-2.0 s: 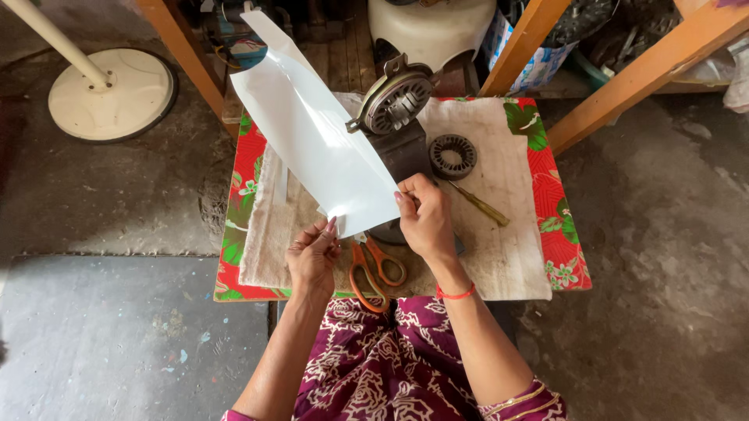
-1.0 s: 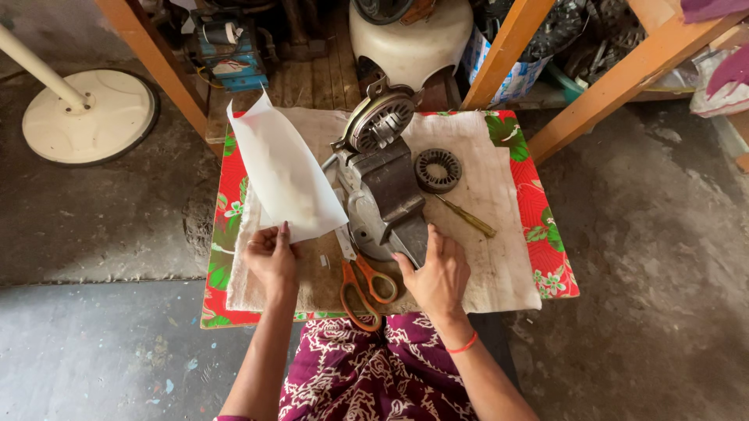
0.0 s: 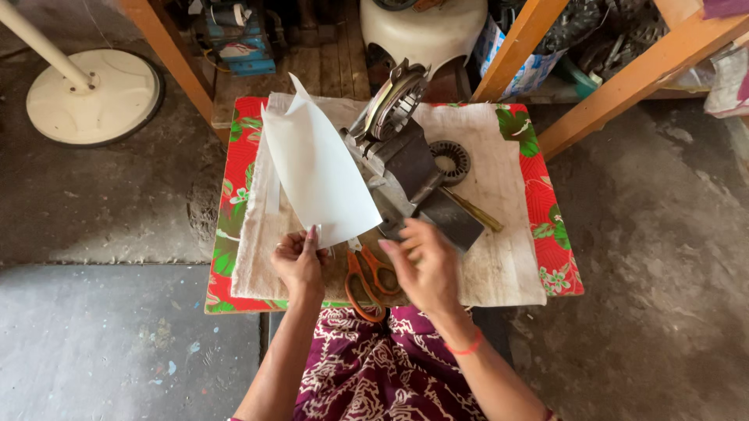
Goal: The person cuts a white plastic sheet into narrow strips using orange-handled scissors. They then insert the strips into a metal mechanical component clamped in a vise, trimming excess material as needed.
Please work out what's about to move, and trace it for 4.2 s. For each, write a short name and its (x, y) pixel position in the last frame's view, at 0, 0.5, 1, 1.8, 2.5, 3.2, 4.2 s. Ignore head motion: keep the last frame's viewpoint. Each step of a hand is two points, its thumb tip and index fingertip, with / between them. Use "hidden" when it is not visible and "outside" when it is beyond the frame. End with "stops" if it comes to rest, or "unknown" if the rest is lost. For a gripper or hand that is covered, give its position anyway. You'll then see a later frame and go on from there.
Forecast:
white plastic sheet: (316, 167) (323, 151) (316, 135) (312, 140) stops
small white plastic piece: (317, 233) (332, 223) (330, 214) (345, 222) stops
left hand: (312, 229)/(312, 238) (326, 220)/(324, 222) (325, 214)/(329, 227) (338, 217)/(336, 219) (340, 215)/(338, 213) (343, 217)/(339, 216) (345, 215)/(340, 226)
right hand: (388, 241)/(402, 220) (349, 225)/(346, 225) (351, 219)/(343, 226) (350, 219)/(347, 226) (352, 221)/(346, 231) (353, 220)/(346, 231) (362, 214)/(351, 227)

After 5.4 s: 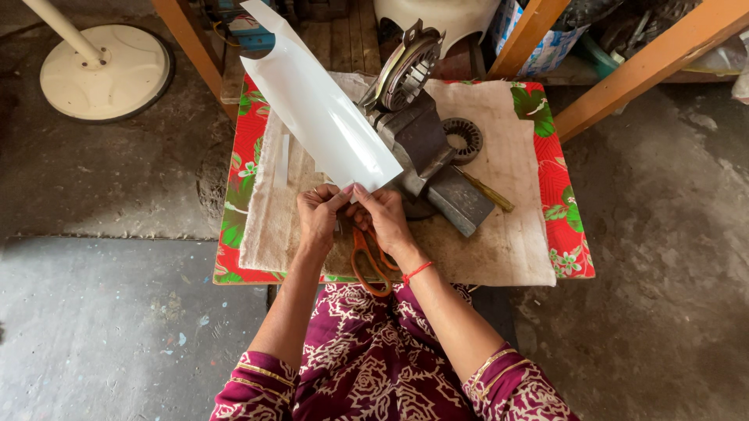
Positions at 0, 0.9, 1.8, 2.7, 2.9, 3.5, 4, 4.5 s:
white plastic sheet: (318, 108) (312, 104) (307, 101) (337, 114) (333, 110) (324, 106) (303, 102) (310, 106)
orange-handled scissors: (366, 254) (366, 254) (366, 254) (366, 254) (366, 254) (366, 254) (370, 246) (368, 239)
small white plastic piece: (353, 193) (352, 193) (352, 195) (348, 205) (347, 203) (343, 204) (335, 196) (340, 197)
left hand: (349, 187)/(345, 199) (348, 188)/(344, 198) (347, 188)/(344, 198) (344, 196)/(340, 204) (342, 195)/(340, 203) (341, 195)/(338, 204) (331, 189)/(330, 197) (335, 190)/(333, 196)
right hand: (357, 190)/(352, 204) (354, 192)/(348, 198) (354, 191)/(349, 199) (353, 202)/(353, 201) (352, 204)/(352, 198) (350, 209)/(349, 202) (374, 272)/(390, 251) (384, 258)/(378, 236)

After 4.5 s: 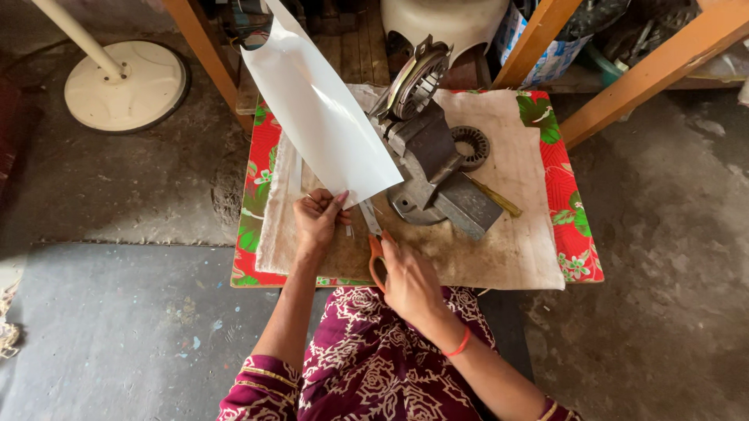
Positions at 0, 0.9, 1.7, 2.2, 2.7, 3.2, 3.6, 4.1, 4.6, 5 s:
white plastic sheet: (320, 113) (316, 115) (317, 124) (314, 121) (315, 123) (321, 131) (323, 134) (325, 133) (320, 113) (327, 92)
small white plastic piece: (349, 200) (347, 197) (343, 197) (342, 197) (343, 198) (344, 199) (346, 220) stops
left hand: (344, 194)/(342, 200) (341, 192)/(339, 201) (339, 192)/(336, 203) (339, 192)/(336, 204) (340, 192)/(338, 203) (343, 196)/(346, 200) (342, 206)/(340, 205) (333, 187)/(333, 186) (335, 182)/(336, 184) (336, 171)/(338, 175)
right hand: (392, 260)/(386, 237) (408, 275)/(388, 262) (393, 258)/(376, 243) (391, 260)/(376, 248) (390, 267)/(382, 245) (396, 255)/(386, 243) (393, 253)/(386, 248) (395, 253)/(387, 247) (393, 267)/(384, 241) (399, 270)/(377, 248)

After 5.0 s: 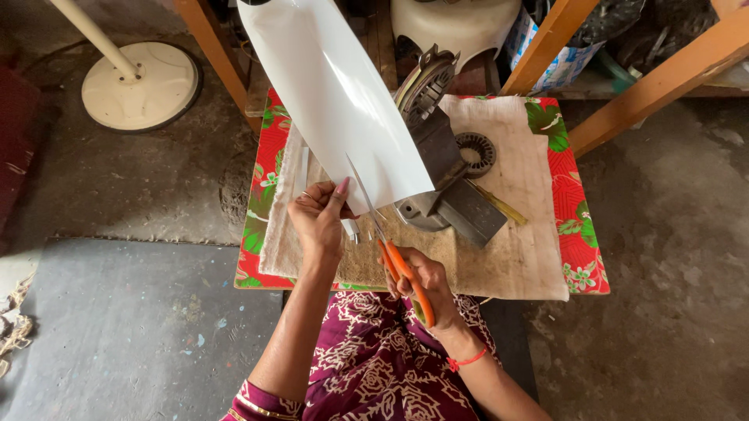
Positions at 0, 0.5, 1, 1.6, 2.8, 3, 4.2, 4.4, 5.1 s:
white plastic sheet: (337, 103) (347, 97) (356, 101) (346, 101) (367, 109) (364, 107) (373, 119) (376, 119) (388, 125)
left hand: (344, 181)/(346, 185) (351, 182)/(351, 185) (355, 185)/(355, 188) (350, 183)/(352, 188) (354, 178)/(356, 182) (351, 177)/(354, 184) (353, 172)/(355, 180) stops

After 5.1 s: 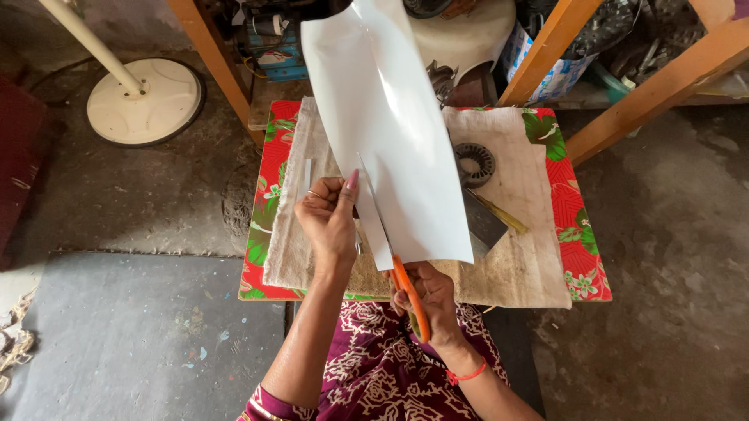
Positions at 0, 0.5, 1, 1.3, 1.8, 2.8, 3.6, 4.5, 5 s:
white plastic sheet: (386, 134) (388, 140) (383, 142) (400, 143) (394, 147) (396, 165) (414, 170) (406, 162) (352, 162)
orange-handled scissors: (398, 263) (399, 261) (398, 261) (401, 256) (401, 254) (398, 254) (407, 258) (406, 254) (468, 355)
left hand: (355, 178)/(355, 184) (355, 180)/(356, 187) (347, 166)/(351, 182) (357, 173)/(360, 190) (356, 174)/(360, 189) (357, 171)/(359, 191) (358, 166)/(354, 194) (349, 164)/(348, 189) (313, 150)/(313, 170)
right hand: (396, 297)/(390, 272) (399, 292)/(394, 272) (405, 294)/(400, 278) (403, 290)/(403, 272) (400, 285)/(402, 278) (403, 294)/(397, 296) (397, 284)/(395, 263) (412, 281)/(403, 260) (492, 364)/(447, 343)

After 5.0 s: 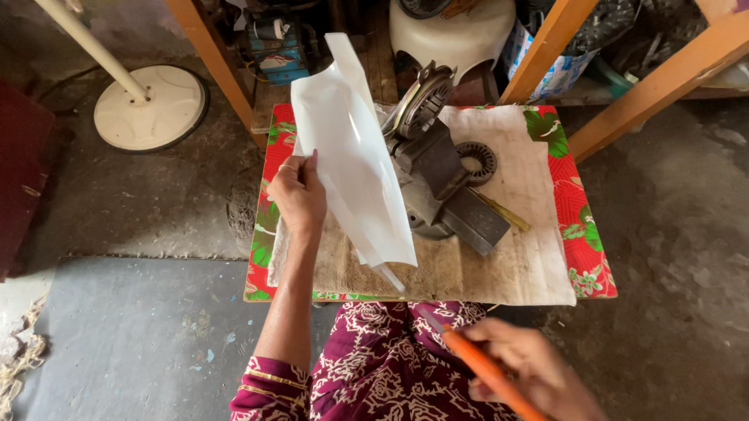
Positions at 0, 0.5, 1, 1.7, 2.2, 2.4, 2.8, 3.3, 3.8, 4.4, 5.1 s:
white plastic sheet: (351, 164) (379, 164) (418, 166) (404, 170) (404, 170) (405, 171) (405, 171) (410, 182) (409, 183) (403, 196) (408, 203)
orange-handled scissors: (468, 352) (433, 282) (426, 255) (412, 246) (409, 247) (410, 247) (404, 249) stops
left hand: (312, 153)/(313, 173) (335, 165)/(340, 187) (365, 169)/(372, 194) (361, 169)/(370, 194) (361, 169)/(367, 200) (360, 171)/(368, 197) (350, 160)/(353, 181) (357, 163)/(357, 193) (354, 162)/(359, 190) (353, 160)/(343, 193) (356, 154)/(348, 184)
right hand: (492, 360)/(447, 341) (455, 297)/(426, 292) (439, 275)/(415, 263) (415, 269)/(400, 255) (410, 272)/(400, 253) (406, 272)/(402, 254) (402, 276)/(400, 253) (400, 280)/(394, 256) (396, 278)/(395, 254) stops

